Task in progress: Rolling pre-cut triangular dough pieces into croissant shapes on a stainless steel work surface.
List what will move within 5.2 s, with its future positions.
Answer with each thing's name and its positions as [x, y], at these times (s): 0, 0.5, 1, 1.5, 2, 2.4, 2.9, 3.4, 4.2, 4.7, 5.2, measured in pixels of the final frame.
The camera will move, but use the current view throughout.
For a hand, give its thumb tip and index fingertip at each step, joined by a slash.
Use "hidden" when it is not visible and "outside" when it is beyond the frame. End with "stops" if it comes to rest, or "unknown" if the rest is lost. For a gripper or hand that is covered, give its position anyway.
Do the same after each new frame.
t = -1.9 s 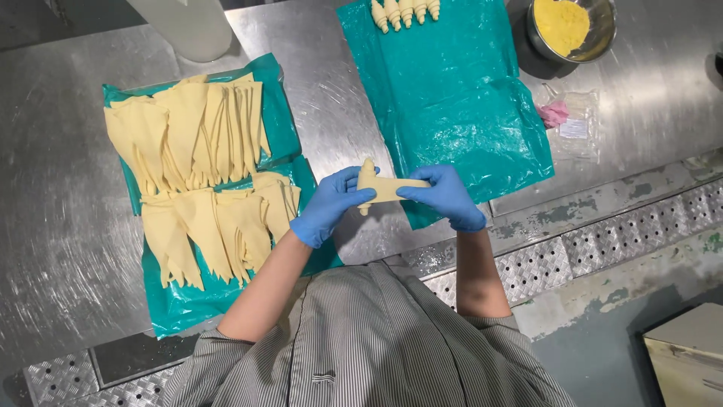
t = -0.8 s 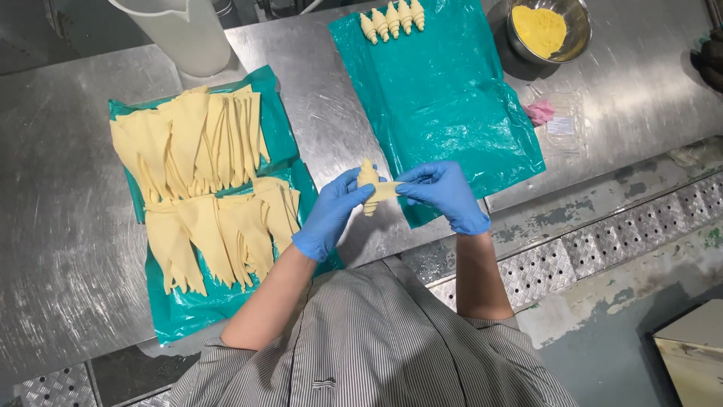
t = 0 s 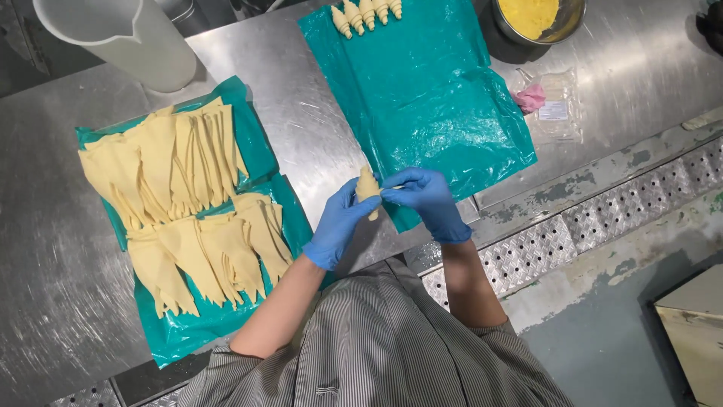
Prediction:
croissant dough piece: [367, 190] [405, 147] [415, 101] [408, 8] outside stops
croissant dough piece: hidden hidden hidden hidden hidden hidden hidden [136, 241] [336, 226] [329, 216] [327, 207]
left hand: [373, 200]/[373, 179] [395, 157]/[394, 143] [374, 136]/[383, 144] [346, 172]/[343, 178] [343, 172]/[340, 179] [332, 175]/[326, 178] [150, 237]/[138, 220] [140, 239]/[139, 233] [339, 244]/[320, 214] [343, 231]/[348, 224] [344, 241]/[347, 238]
right hand: [391, 194]/[390, 184] [420, 154]/[414, 147] [417, 114]/[401, 108] [397, 22]/[405, 12] [396, 16]/outside [353, 119]/[349, 97] [306, 207]/[303, 187] [312, 216]/[310, 196] [330, 222]/[317, 213] [320, 217]/[307, 200] [304, 165]/[297, 168]

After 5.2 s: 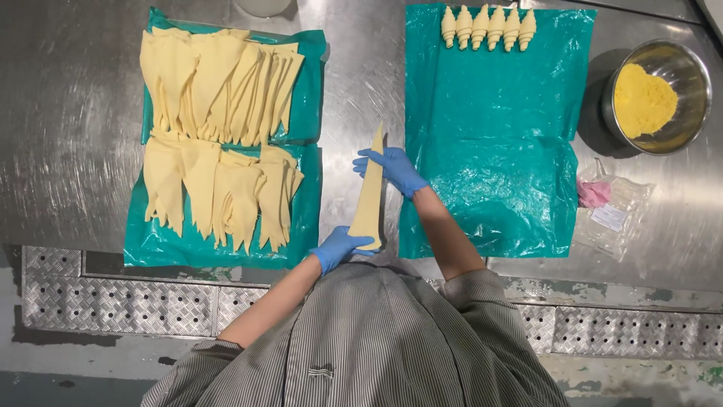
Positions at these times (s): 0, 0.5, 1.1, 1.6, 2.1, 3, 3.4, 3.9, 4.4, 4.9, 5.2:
croissant dough piece: [369, 201] [366, 190] [366, 201] [369, 191] [374, 178] [375, 185] [373, 184] [376, 184] [372, 179] [379, 191] [398, 200]
left hand: [370, 239]/[373, 237] [369, 236]/[370, 233] [371, 245]/[371, 247] [367, 239]/[347, 241] [368, 234]/[368, 228] [363, 227]/[364, 220] [369, 253]/[373, 229] [374, 247]/[376, 223] [374, 239]/[374, 213] [380, 225]/[383, 209] [398, 209]/[400, 200]
right hand: [369, 155]/[359, 154] [362, 122]/[354, 124] [366, 120]/[364, 117] [389, 145]/[396, 129] [372, 233]/[372, 225] [380, 241]/[380, 219] [376, 253]/[375, 228] [378, 247]/[378, 222] [378, 230]/[377, 209] [401, 223]/[401, 201] [411, 211]/[414, 190]

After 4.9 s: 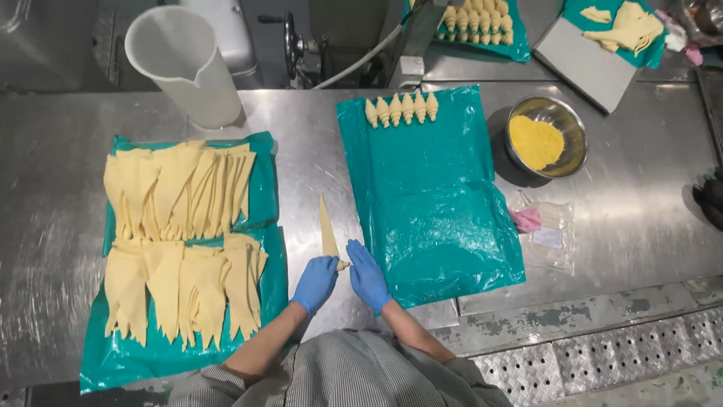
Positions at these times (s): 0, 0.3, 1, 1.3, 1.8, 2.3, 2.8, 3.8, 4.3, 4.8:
croissant dough piece: [331, 243] [348, 245] [404, 250] [430, 266] [440, 275] [428, 276] [408, 281] [426, 254] [431, 253] [436, 237]
left hand: [336, 274]/[336, 258] [347, 250]/[348, 243] [398, 256]/[404, 233] [424, 270]/[431, 248] [439, 283]/[448, 264] [429, 292]/[437, 268] [409, 288]/[419, 265] [427, 266]/[432, 240] [433, 265]/[437, 239] [431, 246]/[435, 226]
right hand: [354, 265]/[349, 243] [358, 248]/[357, 229] [419, 264]/[426, 265] [442, 276]/[449, 275] [451, 287]/[460, 292] [439, 293]/[448, 299] [434, 300]/[438, 299] [452, 269]/[450, 261] [459, 268]/[460, 256] [459, 252]/[459, 241]

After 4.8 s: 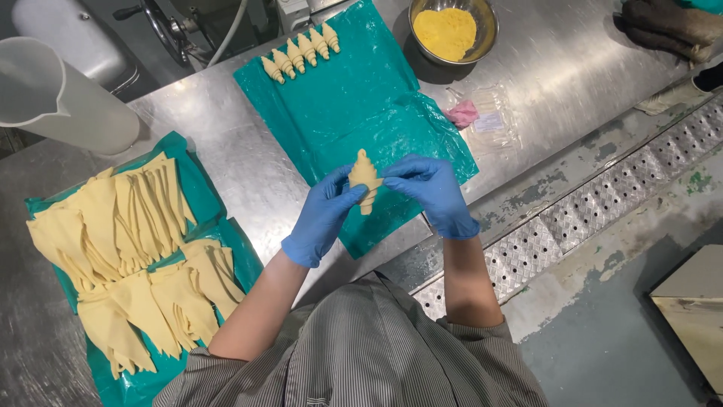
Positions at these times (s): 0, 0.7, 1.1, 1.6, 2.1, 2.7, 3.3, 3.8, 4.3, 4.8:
croissant dough piece: [364, 180] [373, 151] [376, 66] [350, 31] [329, 36] stops
croissant dough piece: hidden hidden hidden hidden hidden hidden [123, 327] [145, 331] [268, 278] [269, 262]
left hand: [362, 191]/[363, 168] [354, 146]/[378, 146] [305, 176]/[309, 186] [320, 201]/[312, 203] [315, 204]/[307, 204] [119, 296]/[106, 284] [127, 308]/[122, 297] [164, 327]/[158, 319] [271, 287]/[271, 264] [293, 267]/[297, 258]
right hand: [392, 184]/[390, 174] [381, 153]/[360, 133] [372, 64]/[367, 63] [343, 40]/[349, 28] [333, 46]/[342, 26] [267, 249]/[256, 232] [237, 274]/[230, 262] [231, 291]/[221, 324] [272, 275]/[262, 264] [269, 265]/[262, 256]

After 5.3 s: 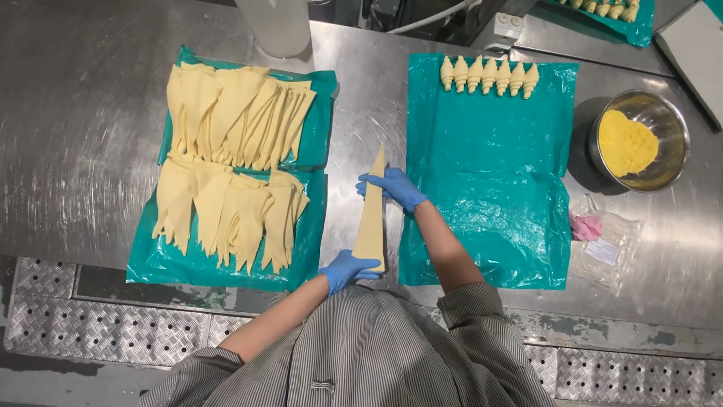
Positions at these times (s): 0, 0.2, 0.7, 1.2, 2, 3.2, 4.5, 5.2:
croissant dough piece: [372, 220] [369, 210] [363, 220] [359, 233] [359, 218] [368, 216] [370, 211] [368, 205]
left hand: [375, 259]/[376, 257] [373, 254]/[374, 252] [368, 245]/[371, 240] [367, 261]/[368, 258] [365, 272]/[366, 269] [353, 272]/[340, 266] [357, 255]/[359, 251] [361, 268]/[364, 244]
right hand: [369, 176]/[361, 177] [368, 159]/[359, 164] [373, 225]/[357, 234] [354, 206]/[348, 205] [360, 142]/[356, 145] [397, 224]/[392, 216] [377, 255]/[377, 247] [366, 267]/[367, 244]

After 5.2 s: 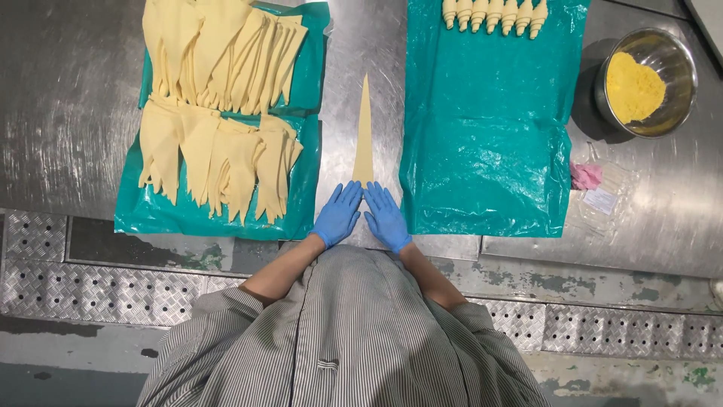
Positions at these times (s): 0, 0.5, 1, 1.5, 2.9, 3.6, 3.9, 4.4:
croissant dough piece: [364, 147] [360, 145] [357, 146] [362, 136] [419, 193] [419, 185] [418, 181] [415, 176]
left hand: [358, 214]/[361, 190] [359, 210]/[361, 183] [356, 200]/[362, 178] [368, 159]/[368, 152] [413, 192]/[423, 176] [419, 189]/[425, 169] [419, 191]/[424, 173] [415, 186]/[418, 165]
right hand: [364, 212]/[364, 188] [362, 204]/[363, 178] [375, 187]/[371, 160] [388, 157]/[391, 132] [437, 194]/[444, 198] [441, 194]/[444, 189] [444, 189]/[442, 183] [448, 186]/[445, 175]

